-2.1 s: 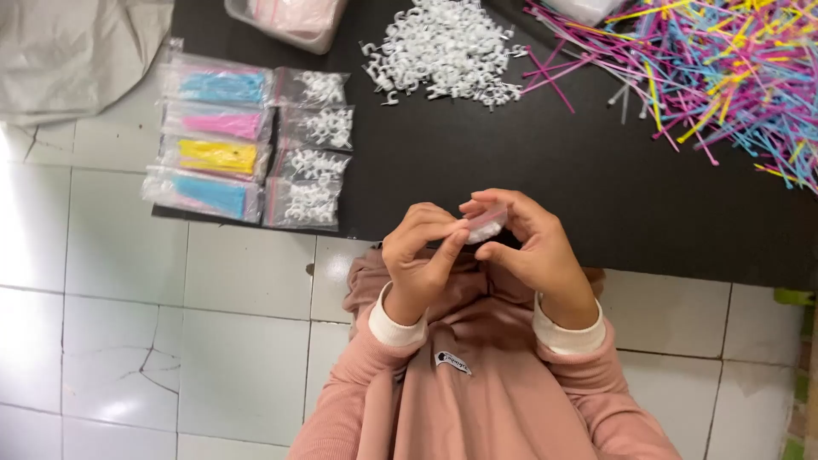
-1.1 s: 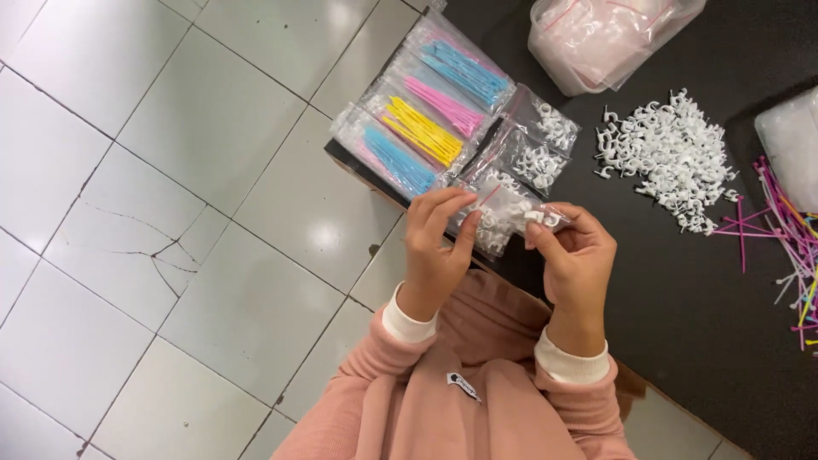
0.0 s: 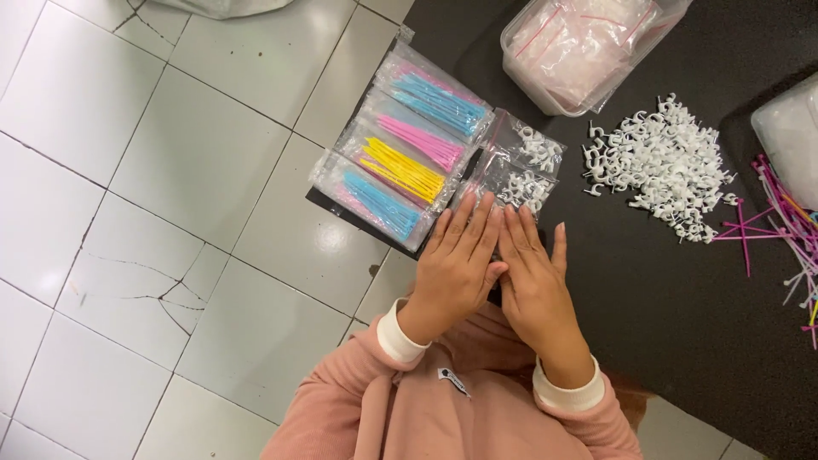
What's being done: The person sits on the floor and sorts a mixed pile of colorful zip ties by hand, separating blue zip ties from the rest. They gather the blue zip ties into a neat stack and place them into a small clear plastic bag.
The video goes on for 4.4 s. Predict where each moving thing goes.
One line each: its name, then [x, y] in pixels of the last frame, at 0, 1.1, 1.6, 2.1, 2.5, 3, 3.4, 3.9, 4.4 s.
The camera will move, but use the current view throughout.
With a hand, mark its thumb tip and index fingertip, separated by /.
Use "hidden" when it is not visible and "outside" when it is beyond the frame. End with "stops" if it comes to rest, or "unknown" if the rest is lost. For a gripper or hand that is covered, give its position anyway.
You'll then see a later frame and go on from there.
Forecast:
small clear bag of white clips: hidden hidden hidden hidden [480, 215] [492, 203] stops
left hand: [510, 263]/[502, 205] [514, 269]/[498, 208] [515, 265]/[505, 207] [511, 280]/[507, 218] [561, 303]/[564, 252] [803, 390]/outside [699, 344]/[716, 290] [745, 342]/[762, 314] [788, 378]/outside
right hand: [500, 260]/[496, 217] [496, 259]/[492, 218] [495, 259]/[491, 220] [497, 271]/[505, 233] [549, 346]/[571, 307] [681, 401]/[712, 375] [735, 393]/[760, 374] [752, 382]/[760, 355] outside

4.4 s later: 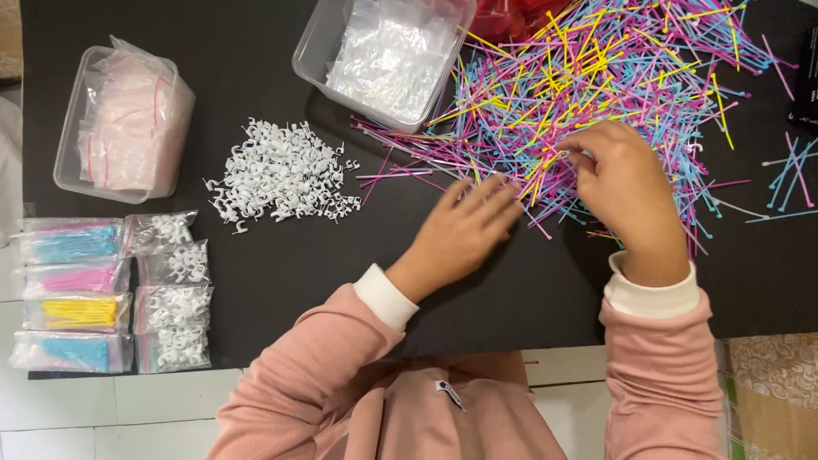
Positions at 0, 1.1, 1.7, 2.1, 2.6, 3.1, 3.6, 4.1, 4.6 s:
left hand: [505, 231]/[520, 198] [501, 206]/[501, 174] [496, 201]/[488, 186] [468, 188]/[458, 161] [508, 210]/[535, 179] [495, 203]/[506, 178] [490, 196]/[502, 176] [503, 203]/[500, 195] [463, 189]/[460, 189]
right hand: [579, 161]/[566, 147] [597, 189]/[592, 147] [565, 170]/[561, 151] [570, 161]/[567, 144] [557, 190]/[550, 176] [533, 184]/[532, 176] [574, 153]/[575, 151] [544, 162]/[545, 157] [536, 169]/[541, 147]

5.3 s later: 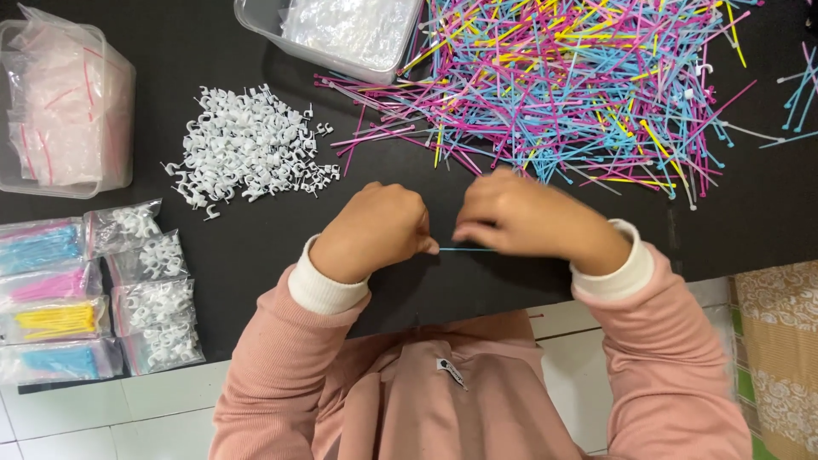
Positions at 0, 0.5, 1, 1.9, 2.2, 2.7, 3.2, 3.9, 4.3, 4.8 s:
blue zip tie: hidden hidden hidden [468, 206] [461, 247] [461, 240] stops
blue zip tie: hidden hidden hidden hidden hidden hidden hidden [473, 148] [440, 218] [453, 260]
left hand: [428, 247]/[415, 240] [465, 180]/[474, 166] [455, 145]/[449, 129] [441, 215]/[446, 210] [434, 247]/[439, 243] [455, 167]/[461, 149] [441, 153]/[444, 134] [475, 169]/[474, 140] [435, 209]/[432, 207] [448, 181]/[451, 167]
right hand: [458, 234]/[466, 234] [481, 149]/[484, 142] [492, 134]/[492, 134] [493, 207]/[483, 201] [482, 247]/[475, 243] [473, 139]/[475, 141] [458, 124]/[455, 130] [493, 134]/[489, 131] [466, 210]/[459, 210] [476, 147]/[474, 141]

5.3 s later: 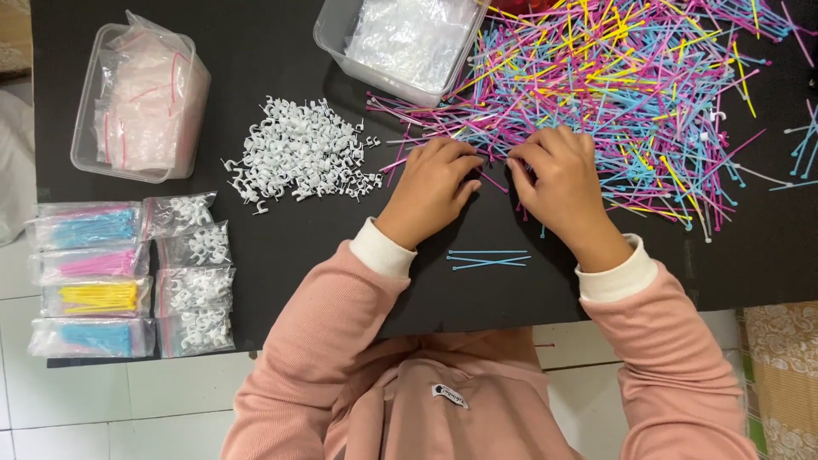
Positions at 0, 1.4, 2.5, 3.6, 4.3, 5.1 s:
blue zip tie: [487, 261] [487, 261] [487, 261] [487, 261] [487, 261] [470, 242]
blue zip tie: [487, 252] [487, 252] [487, 252] [487, 252] [487, 252] [470, 238]
blue zip tie: [492, 262] [492, 262] [492, 262] [492, 262] [492, 262] [470, 241]
blue zip tie: hidden [508, 213] [475, 253] [481, 256] [481, 256] [469, 241]
blue zip tie: hidden hidden hidden [514, 177] [494, 183] [470, 242]
left hand: [476, 185]/[479, 165] [526, 228]/[538, 206] [458, 257]/[457, 253] [504, 184]/[509, 177] [474, 191]/[474, 183] [424, 240]/[436, 236]
right hand: [506, 160]/[513, 157] [499, 198]/[509, 180] [488, 256]/[489, 251] [515, 163]/[505, 155] [519, 187]/[515, 178] [484, 270]/[486, 237]

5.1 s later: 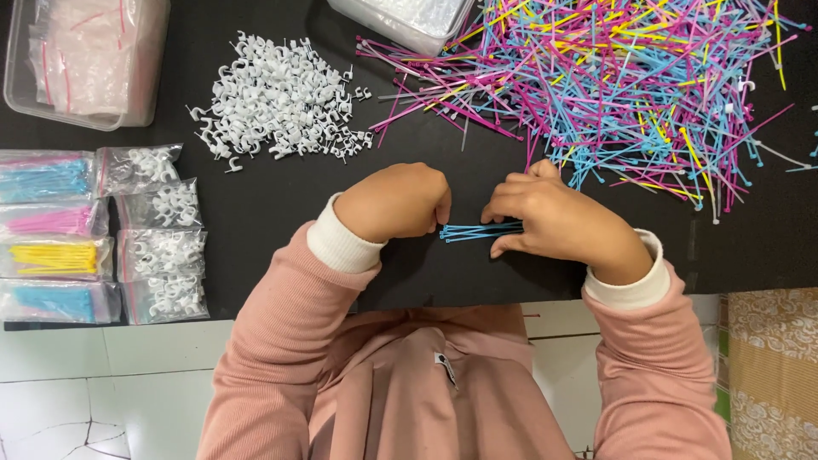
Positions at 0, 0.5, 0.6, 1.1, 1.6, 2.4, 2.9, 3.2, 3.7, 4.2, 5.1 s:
blue zip tie: [479, 231] [513, 243] [513, 243] [513, 243] [513, 243] [497, 271] [515, 289] [572, 294] stops
blue zip tie: hidden hidden hidden [532, 144] [513, 140] [511, 188] [511, 188] [511, 188] [511, 188] [511, 188] [492, 219]
blue zip tie: hidden hidden hidden hidden hidden hidden hidden hidden [626, 208] [624, 246] [511, 237]
left hand: [430, 226]/[442, 222] [527, 211]/[546, 196] [536, 226]/[563, 217] [521, 195]/[519, 179] [504, 154]/[496, 152] [489, 235]/[483, 224] [501, 284]/[497, 270] [568, 258]/[564, 247] [570, 212]/[574, 206] [570, 239]/[600, 198] [476, 239]/[490, 234]
right hand: [491, 260]/[496, 225] [586, 140]/[588, 141] [611, 134]/[614, 130] [591, 150]/[586, 148] [541, 166]/[550, 148] [509, 253]/[511, 237] [518, 276]/[520, 270] [602, 234]/[622, 214] [613, 219]/[619, 224] [630, 272]/[628, 273] [520, 228]/[516, 221]

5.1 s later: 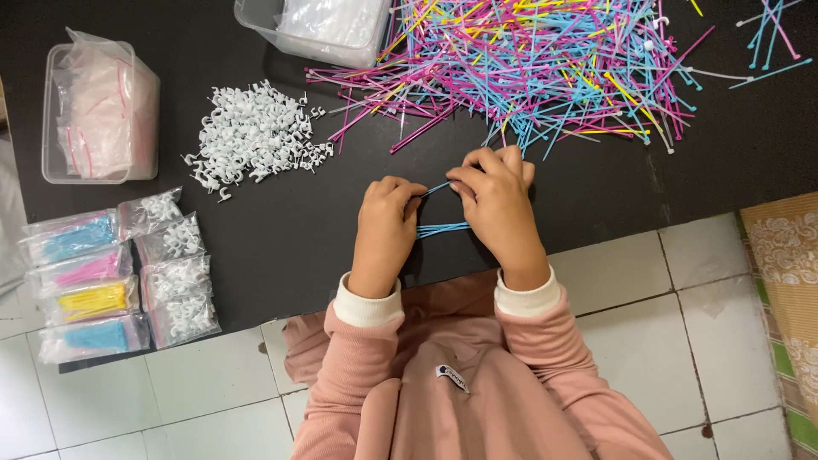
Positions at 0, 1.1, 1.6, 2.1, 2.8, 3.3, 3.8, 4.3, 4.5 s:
blue zip tie: [437, 188] [486, 188] [486, 188] [431, 207] [449, 202] stops
blue zip tie: [437, 188] [486, 188] [486, 188] [431, 207] [449, 203] stops
blue zip tie: hidden [551, 145] [514, 193] [429, 208] [449, 201] stops
blue zip tie: hidden hidden hidden hidden [533, 153] [519, 174] [521, 173] [459, 195] [431, 201]
left hand: [415, 201]/[425, 194] [483, 184]/[485, 175] [472, 204]/[477, 195] [410, 207]/[413, 203] [478, 204]/[481, 190] [499, 192]/[500, 184] [509, 179]/[504, 178] [442, 206]/[438, 206] [407, 201]/[408, 201]
right hand: [454, 184]/[448, 179] [542, 132]/[539, 135] [517, 189]/[512, 187] [450, 199]/[454, 201] [532, 167]/[532, 159] [516, 168]/[518, 172] [520, 172]/[520, 164] [477, 188]/[477, 189] [452, 188]/[452, 192]

